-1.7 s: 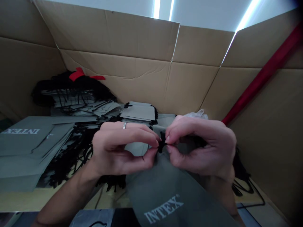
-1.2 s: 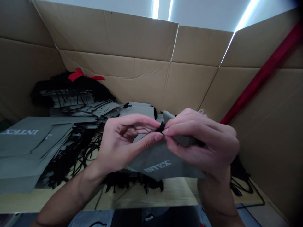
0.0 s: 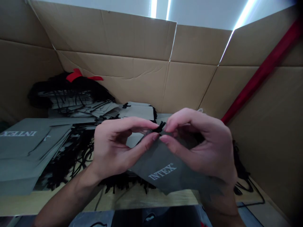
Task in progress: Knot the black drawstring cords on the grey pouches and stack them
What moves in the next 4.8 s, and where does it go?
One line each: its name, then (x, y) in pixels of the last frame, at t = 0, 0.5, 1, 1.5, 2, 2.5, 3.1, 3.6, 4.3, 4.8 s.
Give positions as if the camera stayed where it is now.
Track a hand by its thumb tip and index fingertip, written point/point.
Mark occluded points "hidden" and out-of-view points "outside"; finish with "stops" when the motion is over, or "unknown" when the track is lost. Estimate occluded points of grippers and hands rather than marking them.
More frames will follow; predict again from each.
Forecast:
grey INTEX drawstring pouch: (167, 168) (163, 163) (171, 169) (154, 188) (155, 168) (146, 188) (160, 172) (158, 168) (152, 172) (148, 188)
plain grey fabric piece: hidden hidden hidden hidden hidden (190, 171) (191, 176) (191, 176) (191, 176) (181, 167)
left hand: (156, 137)/(160, 129) (153, 140)/(160, 137) (151, 147)/(155, 145) (152, 144)/(152, 147) (160, 137)/(158, 146) (156, 144)/(159, 151) (157, 142)/(159, 144) (153, 139)/(158, 140) (157, 147)/(163, 152) (159, 139)/(159, 145)
right hand: (163, 134)/(168, 133) (167, 134)/(166, 137) (166, 141)/(164, 143) (164, 144)/(164, 146) (167, 137)/(166, 132) (154, 152)/(163, 145) (152, 147)/(158, 142) (150, 141)/(152, 137) (153, 144)/(161, 142) (156, 137)/(164, 137)

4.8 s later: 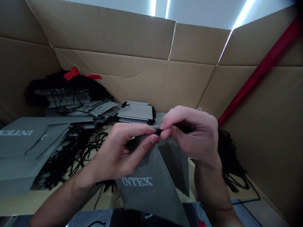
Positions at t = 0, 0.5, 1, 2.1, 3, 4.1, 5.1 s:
grey INTEX drawstring pouch: (146, 186) (149, 180) (158, 171) (163, 189) (163, 178) (174, 172) (165, 168)
plain grey fabric piece: (179, 165) (185, 172) (180, 157) (177, 161) (176, 154) (181, 148) hidden
left hand: (157, 138)/(157, 144) (157, 140)/(153, 152) (158, 134)/(158, 142) (158, 148)/(153, 151) (173, 151)/(158, 139) (168, 146)/(166, 141) (159, 148)/(164, 154)
right hand: (154, 136)/(162, 135) (157, 130)/(166, 136) (157, 128)/(160, 133) (157, 133)/(160, 147) (153, 137)/(159, 140) (163, 133)/(169, 134) (155, 142)/(162, 139)

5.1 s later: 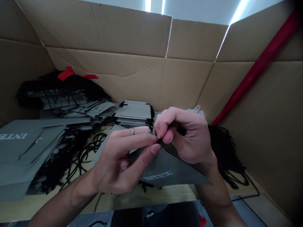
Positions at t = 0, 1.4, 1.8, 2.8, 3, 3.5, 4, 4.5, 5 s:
grey INTEX drawstring pouch: (163, 170) (163, 194) (157, 181) (162, 179) (147, 192) (162, 178) (162, 165) (156, 171) (157, 165)
plain grey fabric piece: hidden (170, 156) (183, 166) (193, 164) (184, 162) (192, 166) hidden hidden hidden
left hand: (157, 149)/(162, 155) (162, 139)/(159, 153) (158, 144)/(164, 152) (155, 129)/(151, 148) (157, 133)/(154, 148) (153, 134)/(150, 149) (148, 133)/(152, 137) (149, 134)/(151, 137) (151, 131)/(151, 133)
right hand: (152, 143)/(159, 139) (154, 132)/(161, 136) (148, 150)/(157, 141) (157, 132)/(155, 117) (156, 130)/(158, 129) (149, 141)/(150, 127) (150, 127)/(151, 134) (150, 130)/(145, 136) (146, 138)/(152, 135)

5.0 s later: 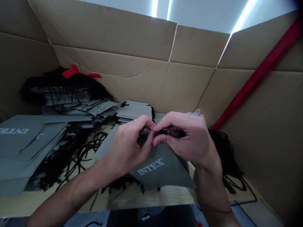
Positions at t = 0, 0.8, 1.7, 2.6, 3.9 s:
plain grey fabric piece: hidden (181, 159) (187, 159) (203, 176) (186, 156)
left hand: (154, 132)/(154, 134) (150, 140)/(159, 146) (157, 134)/(153, 148) (148, 120)/(152, 123) (112, 113)/(120, 106)
right hand: (149, 138)/(156, 136) (153, 136)/(161, 134) (166, 130)/(167, 124) (159, 143)/(166, 137) (161, 122)/(162, 112)

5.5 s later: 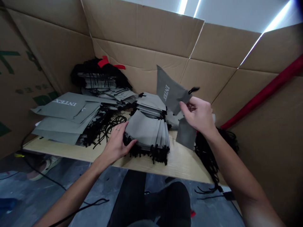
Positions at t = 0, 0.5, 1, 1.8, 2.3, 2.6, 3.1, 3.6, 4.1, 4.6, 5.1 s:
grey INTEX drawstring pouch: (171, 93) (143, 123) (150, 126) (150, 126) (150, 126) (150, 126) (150, 126) (150, 126) (150, 126) hidden hidden
grey INTEX drawstring pouch: (173, 119) (173, 119) (173, 119) (173, 119) (177, 113) (196, 92) (194, 106) (179, 139) (160, 140) (186, 134) (184, 135)
plain grey fabric piece: (187, 134) (180, 142) (190, 154) (191, 137) (193, 137) (195, 132) (184, 150) (198, 142) (195, 136) (198, 134) (199, 135)
left hand: (135, 138)/(129, 122) (138, 139)/(129, 126) (138, 139)/(131, 123) (164, 97)/(164, 87) (175, 99)/(171, 96) (181, 108)/(180, 108) (184, 112)/(191, 111) (185, 110)/(181, 125) (187, 114)/(177, 130) (192, 117)/(187, 107) (184, 111)/(186, 107)
right hand: (181, 104)/(180, 107) (162, 128)/(156, 123) (165, 136)/(166, 130) (173, 128)/(173, 125) (176, 122)/(177, 119) (198, 105)/(199, 108) (178, 118)/(173, 116) (191, 115)/(189, 114) (187, 116)/(185, 115) (188, 112)/(187, 112) (189, 111)/(189, 110)

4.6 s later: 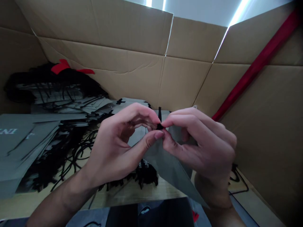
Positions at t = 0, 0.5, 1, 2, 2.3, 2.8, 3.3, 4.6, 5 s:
plain grey fabric piece: (185, 165) (186, 173) (187, 171) (187, 180) (179, 178) (179, 182) (183, 178) (171, 170) (178, 186)
left hand: (172, 138)/(163, 123) (160, 128)/(162, 123) (160, 128)/(165, 127) (156, 132)/(163, 136) (154, 143)/(161, 147) (155, 148)/(161, 153) (153, 140)/(159, 143) (154, 148)/(164, 144) (157, 145)/(159, 147)
right hand: (168, 127)/(164, 130) (168, 127)/(166, 129) (169, 128)/(167, 130) (165, 138)/(166, 134) (166, 137)/(164, 135) (167, 144)/(163, 144) (165, 140)/(164, 136) (164, 137)/(164, 133) (169, 142)/(171, 140)

